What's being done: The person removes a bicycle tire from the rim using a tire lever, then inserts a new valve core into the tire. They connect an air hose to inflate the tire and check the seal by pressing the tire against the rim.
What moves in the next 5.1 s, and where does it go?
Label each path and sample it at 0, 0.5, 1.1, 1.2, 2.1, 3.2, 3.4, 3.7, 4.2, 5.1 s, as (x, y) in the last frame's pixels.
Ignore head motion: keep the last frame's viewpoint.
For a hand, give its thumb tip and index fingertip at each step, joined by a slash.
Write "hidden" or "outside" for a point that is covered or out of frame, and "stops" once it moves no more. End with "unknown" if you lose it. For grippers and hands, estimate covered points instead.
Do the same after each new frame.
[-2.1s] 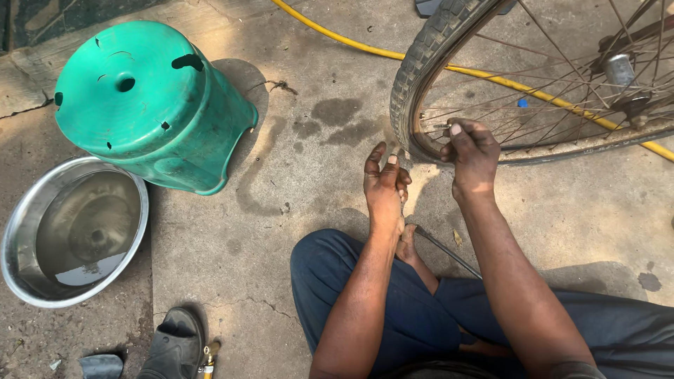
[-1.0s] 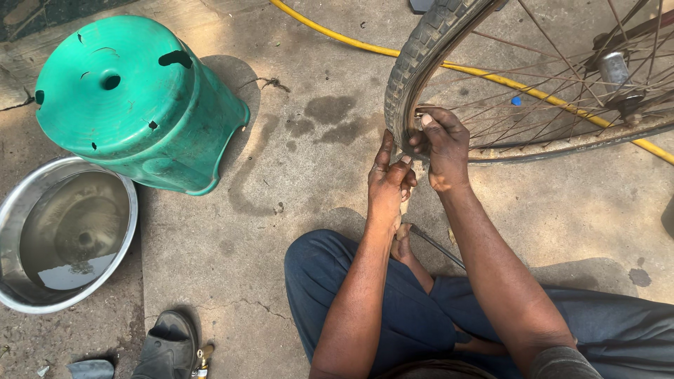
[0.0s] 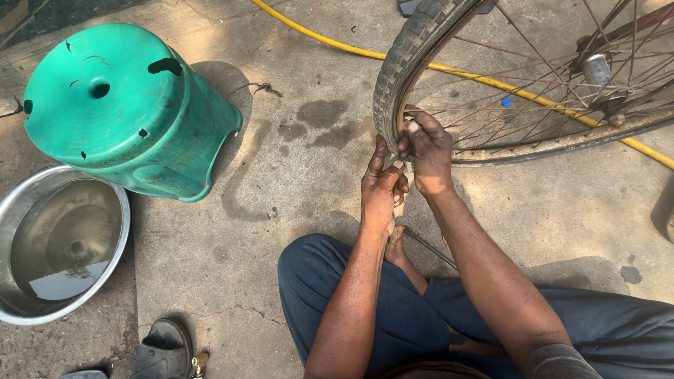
bicycle wheel with tire: (524, 74) (519, 69) (477, 79) (477, 80) (526, 85) (520, 82) (522, 82) (520, 81) (529, 81) (536, 73)
left hand: (400, 165)/(384, 141) (397, 165)/(383, 143) (401, 166)/(384, 138) (419, 173)/(383, 140) (413, 167)/(394, 137) (417, 172)/(399, 138) (416, 172)/(399, 140) (415, 173)/(397, 140) (413, 171)/(392, 140) (396, 121)/(389, 119)
right hand: (412, 127)/(406, 114) (402, 144)/(414, 111) (402, 184)/(395, 163) (402, 179)/(396, 157) (420, 122)/(423, 119) (415, 117)/(415, 118) (414, 123)/(413, 117) (413, 127)/(415, 114) (415, 129)/(412, 115) (416, 124)/(421, 112)

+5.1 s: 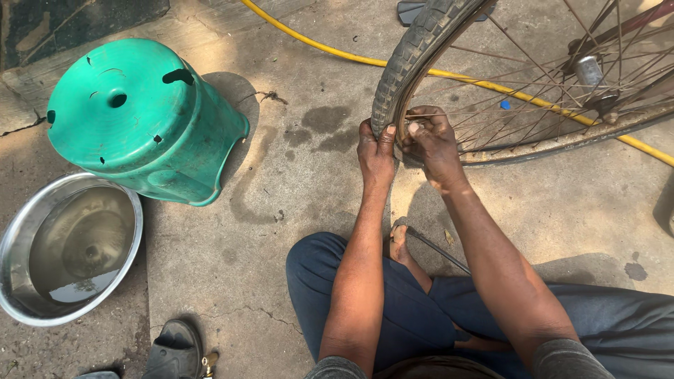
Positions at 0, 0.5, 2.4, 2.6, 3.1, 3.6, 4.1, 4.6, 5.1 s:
bicycle wheel with tire: (524, 76) (525, 73) hidden hidden hidden hidden (408, 153) stops
yellow air hose with brass nozzle: (207, 368) (207, 368) (207, 368) (207, 368) outside outside (412, 321) (441, 250) (463, 274)
left hand: (391, 124)/(385, 123) (392, 125)/(386, 120) (308, 147)/(300, 132) (231, 283)/(227, 293) outside outside (453, 239)/(445, 241) (447, 282)/(438, 279) (470, 327)/(451, 310)
right hand: (410, 126)/(415, 115) (409, 129)/(409, 116) (363, 188)/(358, 184) (348, 206)/(342, 204) (353, 229)/(345, 228) (424, 220)/(409, 217) (440, 174)/(431, 180) (473, 155)/(465, 159) (463, 176)/(468, 173)

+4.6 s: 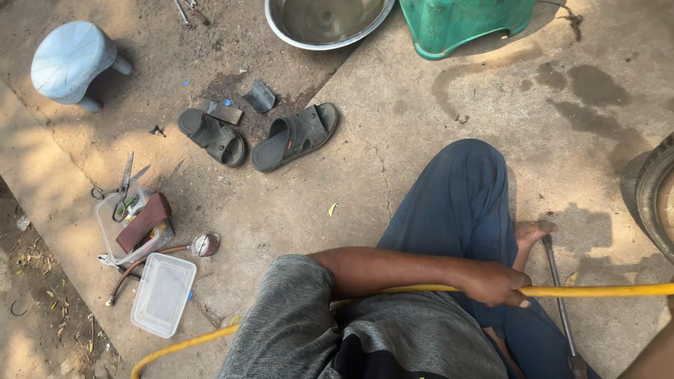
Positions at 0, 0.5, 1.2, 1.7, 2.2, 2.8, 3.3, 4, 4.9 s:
bicycle wheel with tire: (657, 198) (657, 198) outside outside outside outside outside outside outside
yellow air hose with brass nozzle: (548, 292) (557, 323) (578, 261) (599, 226) (600, 227) (591, 222) (587, 222) (596, 220) (644, 238)
left hand: (528, 308)/(518, 301) (509, 345)/(504, 323) outside outside outside outside outside outside outside
right hand: outside (654, 280)/(664, 284) outside outside outside outside outside outside outside

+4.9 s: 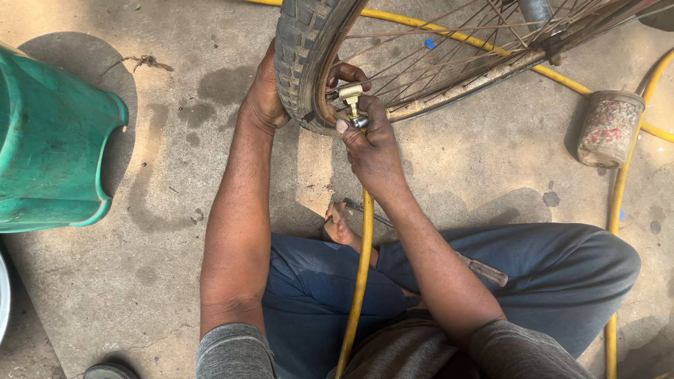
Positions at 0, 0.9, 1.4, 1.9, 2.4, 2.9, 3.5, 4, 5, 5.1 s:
bicycle wheel with tire: (432, 47) (430, 38) (428, 34) (429, 32) (441, 12) outside (462, 6) (441, 43) (365, 64) (364, 65)
yellow air hose with brass nozzle: (366, 240) (364, 241) (363, 243) (363, 243) (365, 242) (364, 245) (369, 245) (359, 290) stops
left hand: (291, 38)/(328, 41) (282, 44)/(337, 30) (284, 50)/(334, 29) (292, 43)/(340, 42) (294, 39)/(343, 43) (287, 94)/(285, 19) (326, 79)/(295, 41) (286, 105)/(311, 67) (253, 99)/(283, 90) (253, 95)/(280, 89)
right hand: (336, 123)/(350, 102) (337, 126)/(351, 103) (337, 127)/(349, 108) (337, 128)/(349, 110) (337, 130)/(350, 109) (338, 129)/(354, 105) (370, 187)/(383, 162) (335, 171)/(333, 154) (357, 181)/(351, 177) (357, 183)/(351, 179)

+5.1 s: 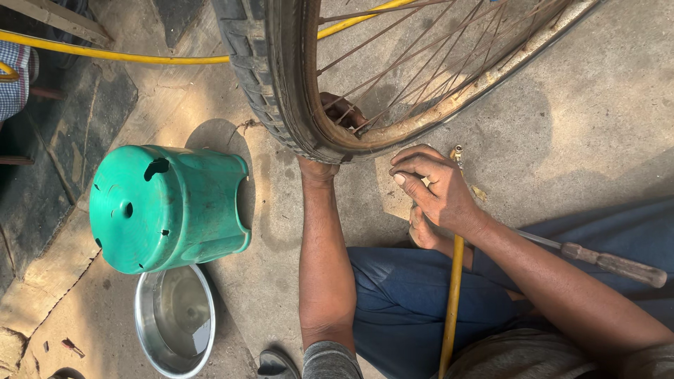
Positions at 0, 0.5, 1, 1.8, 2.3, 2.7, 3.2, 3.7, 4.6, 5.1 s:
bicycle wheel with tire: (392, 58) (401, 72) (395, 126) (397, 112) (409, 76) (414, 71) (422, 79) (405, 92) (426, 56) (432, 51)
left hand: (302, 130)/(327, 112) (311, 132)/(328, 106) (327, 122)/(350, 114) (333, 127)/(338, 106) (313, 133)/(334, 110) (306, 137)/(335, 110) (311, 127)/(330, 110) (309, 132)/(325, 114) (302, 121)/(326, 103) (302, 120)/(328, 102)
right hand: (398, 179)/(395, 175) (394, 178)/(392, 173) (412, 201)/(406, 183) (409, 179)/(401, 170) (398, 177)/(379, 160) (407, 183)/(396, 182) (517, 136)/(464, 191) unknown

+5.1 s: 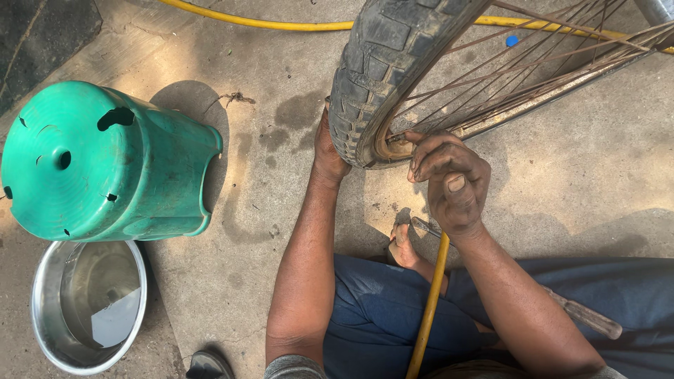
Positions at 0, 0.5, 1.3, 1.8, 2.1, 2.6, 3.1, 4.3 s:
bicycle wheel with tire: (482, 65) (483, 65) (479, 63) (483, 62) (483, 65) (485, 67) (486, 68) (465, 70)
left hand: (325, 106)/(353, 92) (326, 105)/(355, 93) (326, 103)/(358, 92) (325, 106)/(356, 93) (331, 110)/(352, 94) (337, 116)/(352, 97) (334, 119)/(355, 100) (335, 126)/(348, 107)
right hand: (456, 182)/(422, 174) (465, 182)/(428, 177) (461, 182)/(425, 180) (463, 184)/(427, 182) (469, 188)/(430, 183) (471, 189)/(432, 183) (465, 170)/(436, 175) (429, 166)/(427, 156)

